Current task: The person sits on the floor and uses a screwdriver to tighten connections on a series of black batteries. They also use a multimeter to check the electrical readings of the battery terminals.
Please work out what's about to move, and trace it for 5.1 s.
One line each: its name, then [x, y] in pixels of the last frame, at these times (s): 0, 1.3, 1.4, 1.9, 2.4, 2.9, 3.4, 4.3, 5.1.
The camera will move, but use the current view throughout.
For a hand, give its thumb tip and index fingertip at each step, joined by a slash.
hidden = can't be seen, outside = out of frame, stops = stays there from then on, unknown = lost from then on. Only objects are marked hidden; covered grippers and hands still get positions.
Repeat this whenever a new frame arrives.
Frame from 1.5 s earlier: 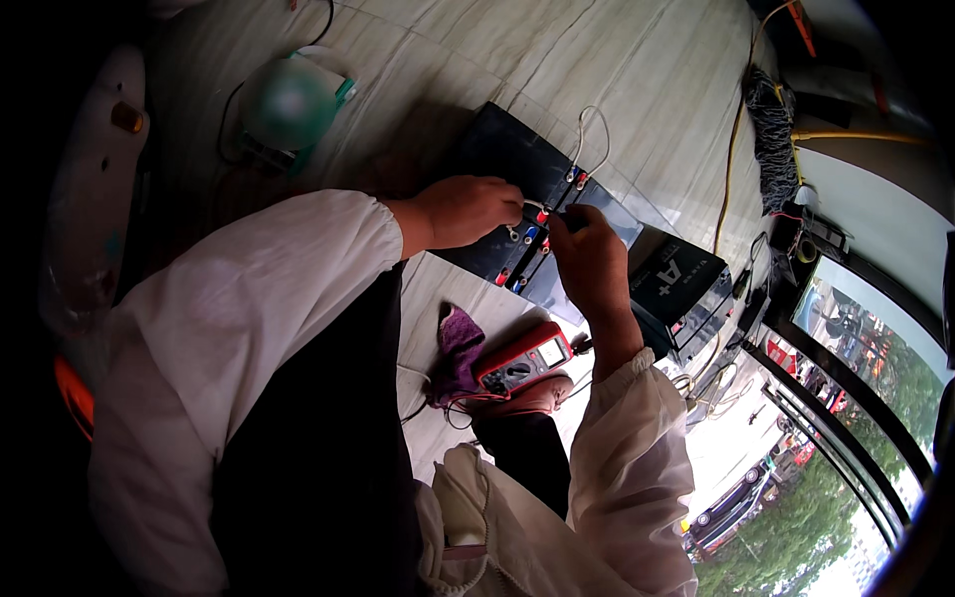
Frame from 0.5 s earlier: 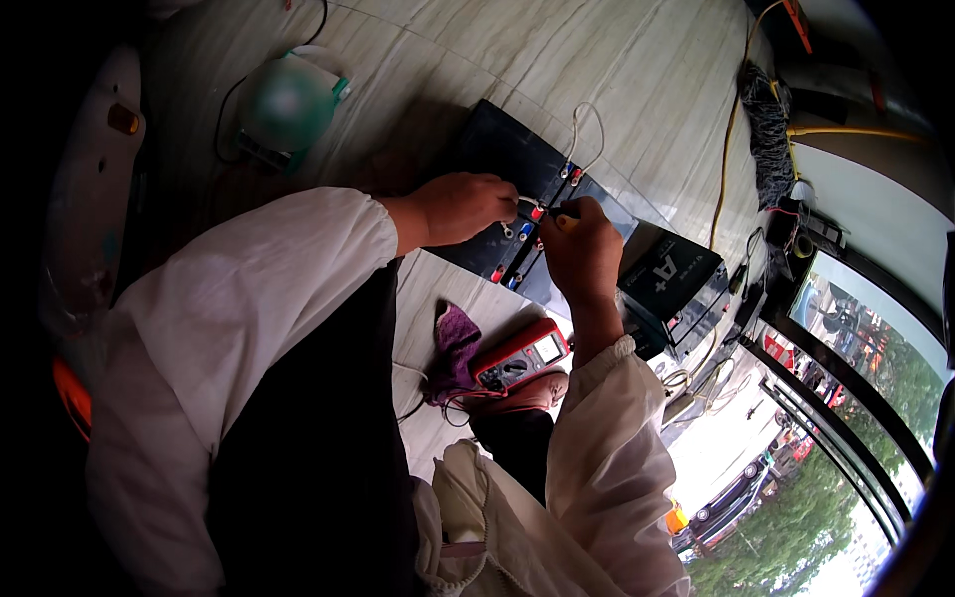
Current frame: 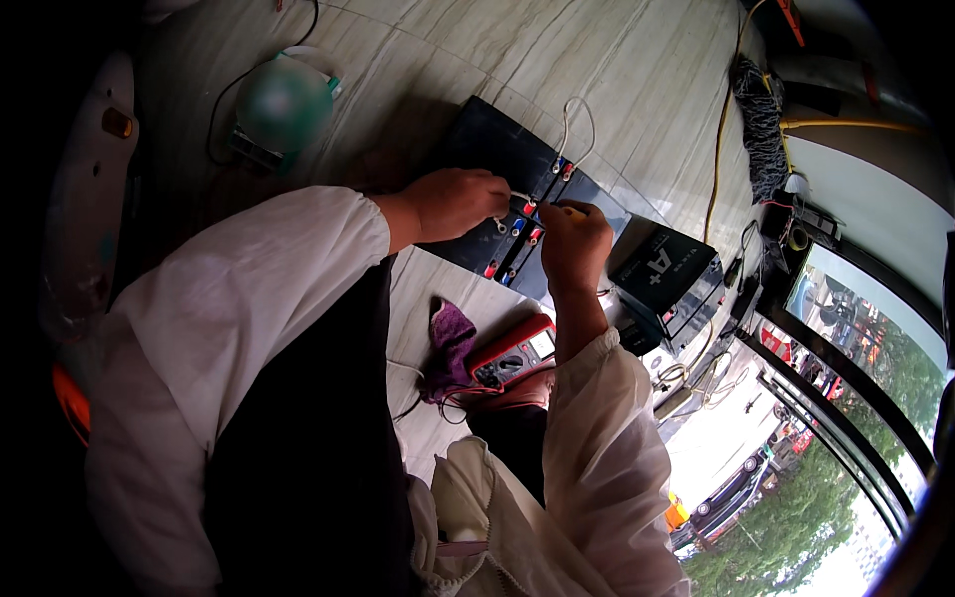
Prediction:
black and yellow screwdriver: [566, 210] [551, 264] [551, 264] [555, 254] [555, 246] [547, 239] [541, 241] [550, 239] [548, 239]
right hand: [547, 203]/[562, 208] [534, 258]/[551, 250] [534, 254]/[552, 247] [535, 244]/[555, 245] [537, 237]/[556, 244] [524, 257]/[549, 242] [528, 247]/[552, 230] [529, 257]/[549, 240] [528, 250]/[551, 240]

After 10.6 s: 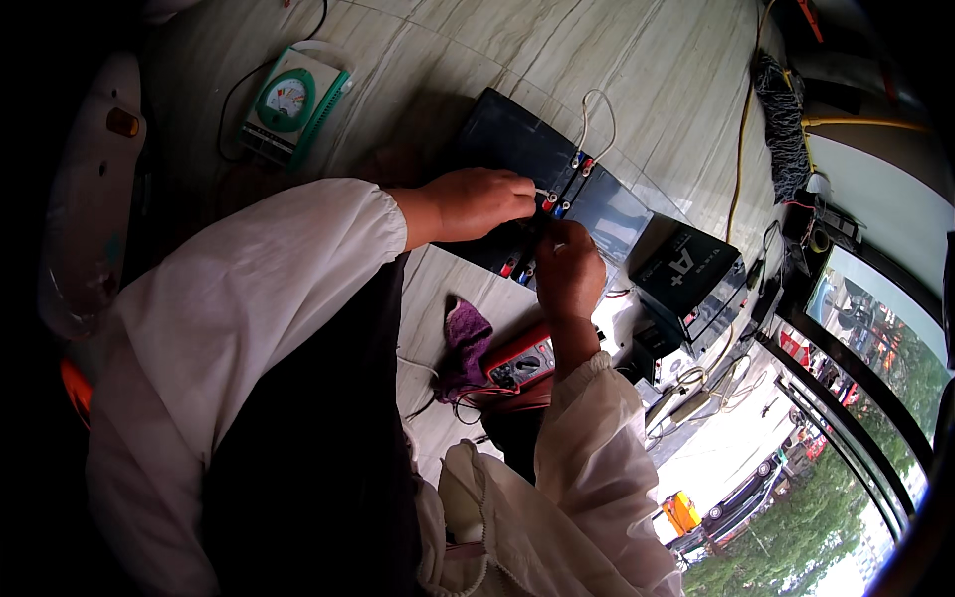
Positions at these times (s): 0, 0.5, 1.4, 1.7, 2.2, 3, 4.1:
black and yellow screwdriver: [558, 243] [549, 243] [545, 222] [546, 224] [547, 224] [547, 221] [575, 247]
right hand: [548, 229]/[554, 230] [539, 235]/[543, 231] [532, 227]/[545, 239] [534, 229]/[543, 232] [538, 233]/[542, 237] [532, 231]/[542, 236] [568, 246]/[595, 240]

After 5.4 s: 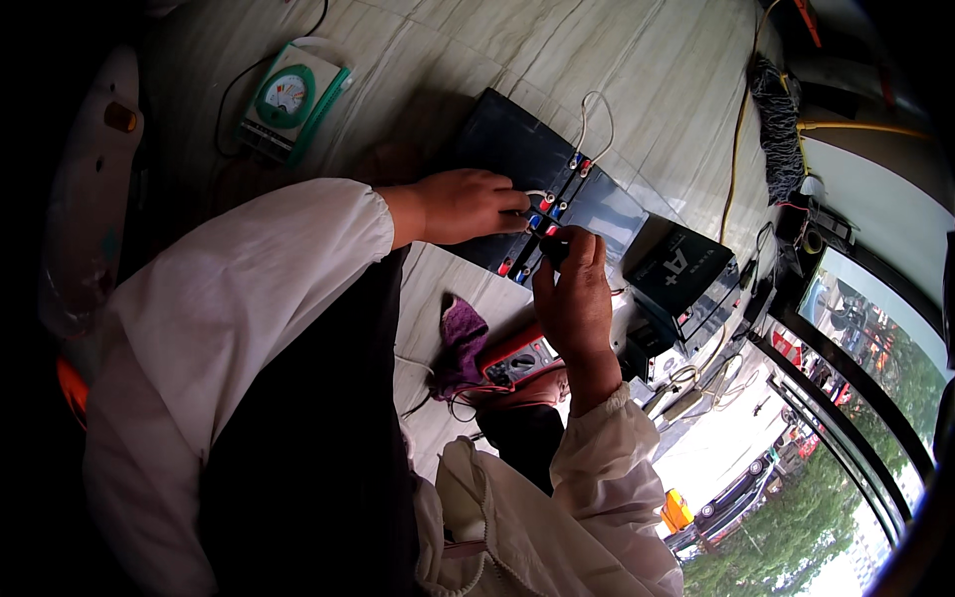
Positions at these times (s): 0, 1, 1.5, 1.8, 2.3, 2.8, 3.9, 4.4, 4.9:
left hand: [509, 229]/[522, 223] [492, 219]/[519, 219] [491, 217]/[520, 218] [491, 217]/[520, 218] [493, 217]/[520, 217] stops
right hand: [546, 250]/[568, 235] [553, 247]/[574, 241] [547, 240]/[570, 226] [549, 237]/[567, 227] [547, 244]/[569, 238] [553, 248]/[570, 237] [554, 232]/[547, 248] [542, 237]/[548, 236] [533, 255]/[551, 240]

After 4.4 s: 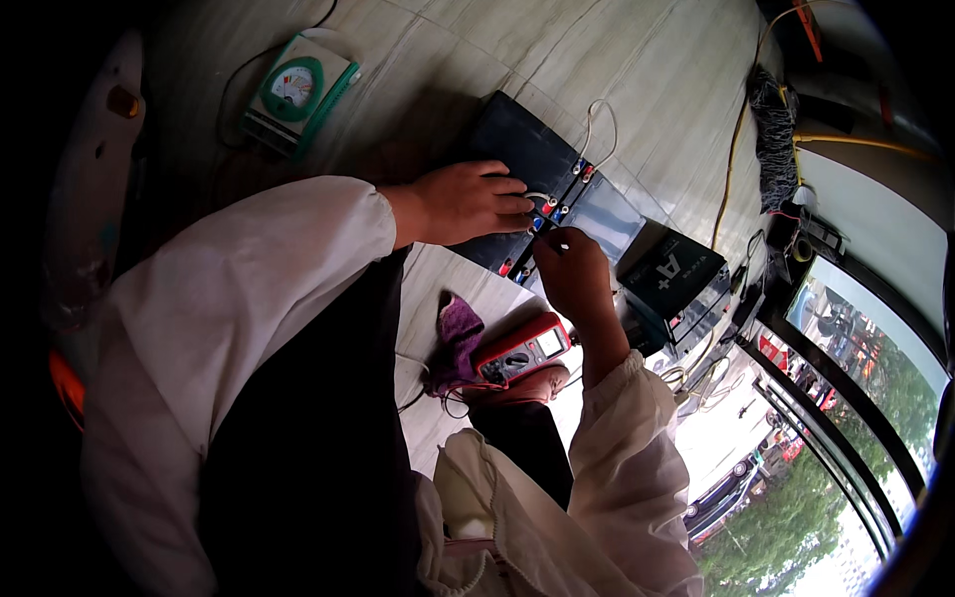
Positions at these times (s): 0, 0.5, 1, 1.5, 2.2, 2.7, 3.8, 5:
black and yellow screwdriver: [557, 239] [540, 244] [547, 234] [547, 232] [612, 378] [565, 375] [646, 302] [438, 355]
white jumper cable with ring terminals: hidden hidden hidden hidden hidden [630, 238] [676, 261] [446, 206]
left hand: [497, 224]/[529, 221] [497, 224]/[528, 221] [496, 222]/[525, 221] [497, 223]/[526, 221] [479, 210]/[515, 213] [463, 206]/[506, 208] [441, 218]/[481, 212] [497, 214]/[488, 233]
right hand: [541, 239]/[546, 238] [531, 256]/[549, 242] [535, 239]/[542, 248] [533, 239]/[543, 245] [611, 371]/[609, 373] [566, 365]/[560, 360] [639, 283]/[642, 290] [432, 359]/[436, 348]

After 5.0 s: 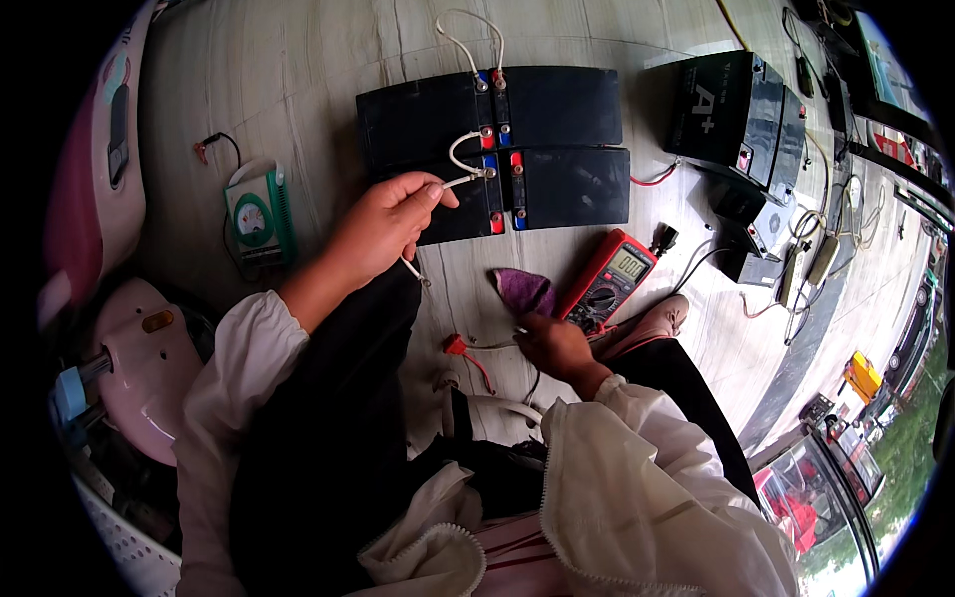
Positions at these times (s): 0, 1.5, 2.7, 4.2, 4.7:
black and yellow screwdriver: [527, 331] [568, 161] [559, 125] [525, 117] [538, 120]
white jumper cable with ring terminals: [410, 209] [428, 187] [432, 188] hidden [433, 189]
left hand: [438, 187]/[451, 206] [434, 162]/[459, 167] [438, 162]/[460, 169] unknown
right hand: [521, 339]/[523, 326] [553, 169]/[565, 148] [540, 121]/[565, 122] [504, 106]/[524, 92] [521, 116]/[538, 100]

